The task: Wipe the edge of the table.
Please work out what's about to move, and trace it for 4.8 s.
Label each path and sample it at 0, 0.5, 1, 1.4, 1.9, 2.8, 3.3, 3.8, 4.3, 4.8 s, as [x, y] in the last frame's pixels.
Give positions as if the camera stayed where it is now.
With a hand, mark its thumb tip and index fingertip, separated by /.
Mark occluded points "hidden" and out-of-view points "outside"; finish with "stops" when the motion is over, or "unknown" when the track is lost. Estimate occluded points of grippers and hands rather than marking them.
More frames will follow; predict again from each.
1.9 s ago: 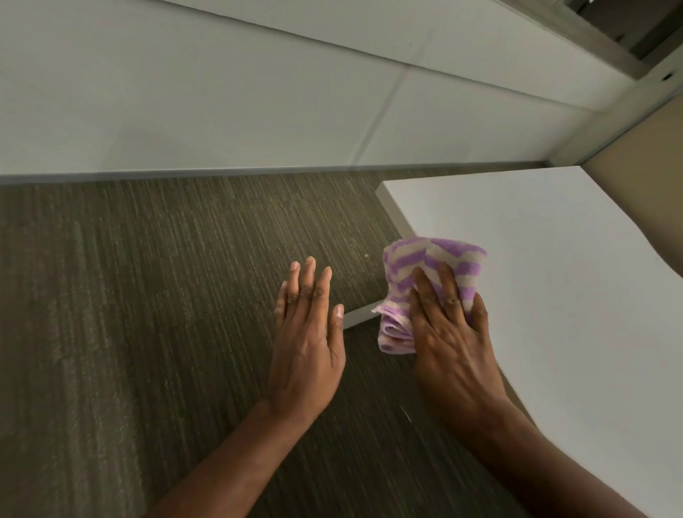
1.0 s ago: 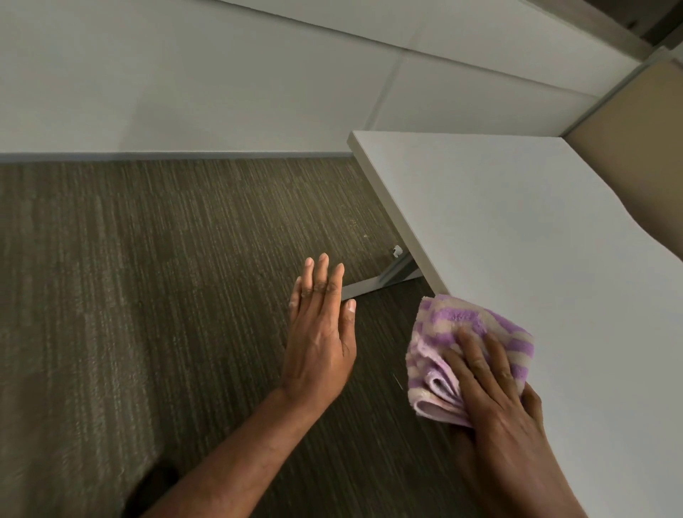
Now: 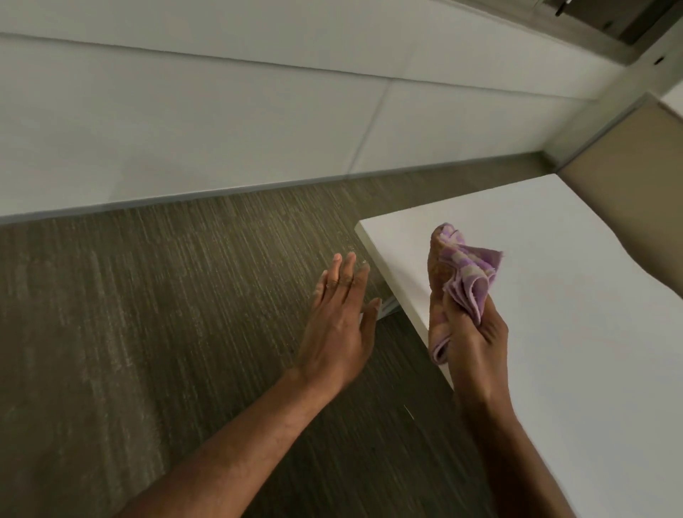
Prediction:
purple and cream zigzag towel: [465, 278] [473, 213] [487, 178] [479, 176] [464, 177] [453, 188] [442, 190] [400, 195] [381, 193] [360, 189]
left hand: [376, 303]/[366, 264] [394, 269]/[377, 233] [406, 249]/[399, 220] [412, 248]/[417, 225] [407, 258]/[417, 235] [402, 243]/[415, 242] [399, 276]/[412, 248] [399, 283]/[413, 261] [398, 253]/[415, 264] [403, 250]/[415, 264]
right hand: [450, 298]/[459, 261] [465, 226]/[468, 199] [480, 190]/[481, 188] [471, 180]/[469, 184] [460, 187]/[461, 182] [440, 196]/[447, 193] [431, 192]/[437, 201] [395, 197]/[396, 200] unknown

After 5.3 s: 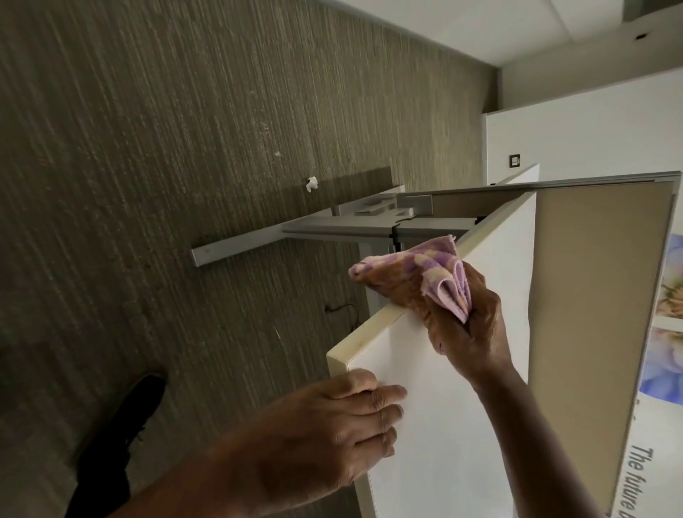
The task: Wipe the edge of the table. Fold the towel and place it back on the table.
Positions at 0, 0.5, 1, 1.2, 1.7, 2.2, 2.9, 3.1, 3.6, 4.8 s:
purple and cream zigzag towel: [424, 273] [466, 234] [471, 249] [457, 274] [417, 369] [561, 412] outside outside outside [580, 335]
left hand: [378, 438]/[387, 428] [375, 447]/[387, 434] [394, 452]/[399, 435] [422, 464]/[414, 440] [337, 387]/[338, 406] [560, 387]/[488, 378] outside outside outside [593, 326]/[577, 291]
right hand: [428, 284]/[424, 270] [466, 242]/[464, 238] [471, 254]/[473, 234] [457, 283]/[456, 255] [436, 399]/[404, 381] [524, 483]/[560, 372] outside outside outside [599, 360]/[584, 356]

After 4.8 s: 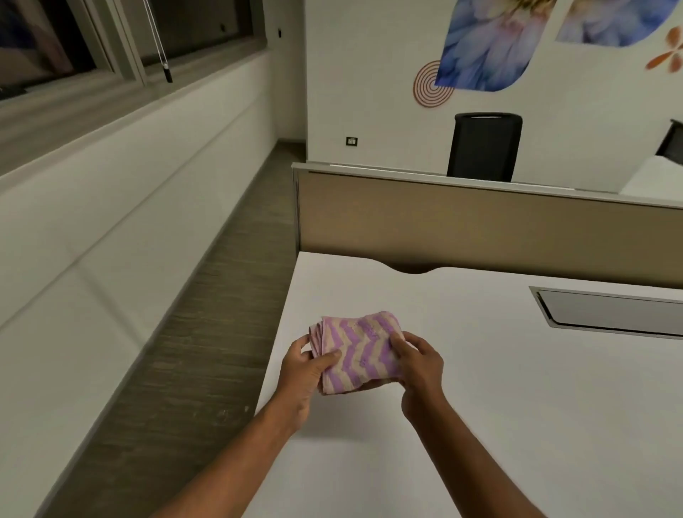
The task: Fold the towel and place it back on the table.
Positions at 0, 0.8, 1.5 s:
purple and cream zigzag towel: [357, 351] [352, 283] [350, 288]
left hand: [341, 351]/[322, 335] [334, 285]/[320, 263] [332, 302]/[334, 286]
right hand: [391, 336]/[393, 336] [375, 283]/[384, 275] [361, 306]/[365, 300]

